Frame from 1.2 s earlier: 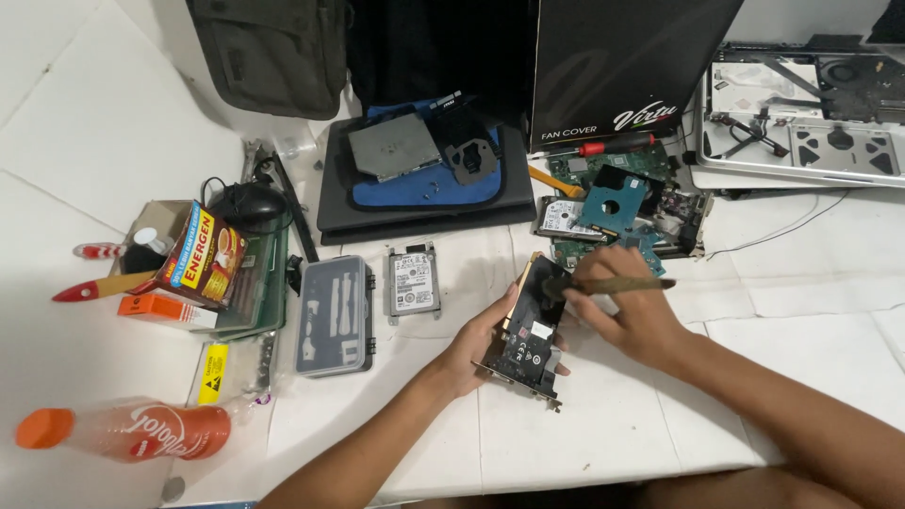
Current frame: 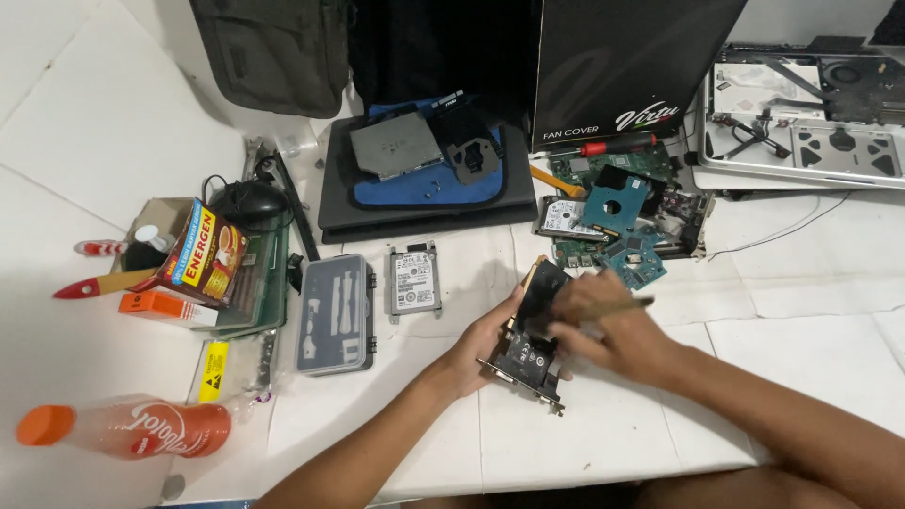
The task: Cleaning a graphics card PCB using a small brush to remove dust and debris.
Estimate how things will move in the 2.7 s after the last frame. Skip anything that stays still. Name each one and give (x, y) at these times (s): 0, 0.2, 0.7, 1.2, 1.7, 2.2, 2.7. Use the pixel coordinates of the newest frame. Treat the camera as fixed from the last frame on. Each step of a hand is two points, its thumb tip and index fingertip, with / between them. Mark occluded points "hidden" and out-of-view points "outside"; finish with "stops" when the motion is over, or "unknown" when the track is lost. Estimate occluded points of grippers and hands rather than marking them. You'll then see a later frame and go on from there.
small brush with olive-brown handle: (593, 312) (604, 290) (585, 333) (583, 351) (593, 316) (605, 284) (607, 281)
left hand: (520, 285)/(561, 289) (524, 286)/(564, 288) (520, 295)/(559, 301) (521, 293)/(567, 313) (516, 288)/(572, 310) (523, 287)/(574, 307) (528, 299)/(541, 254)
right hand: (551, 331)/(559, 327) (563, 306)/(571, 300) (548, 350)/(555, 339) (546, 359)/(552, 348) (550, 328)/(561, 320) (567, 296)/(575, 292) (573, 296)/(578, 291)

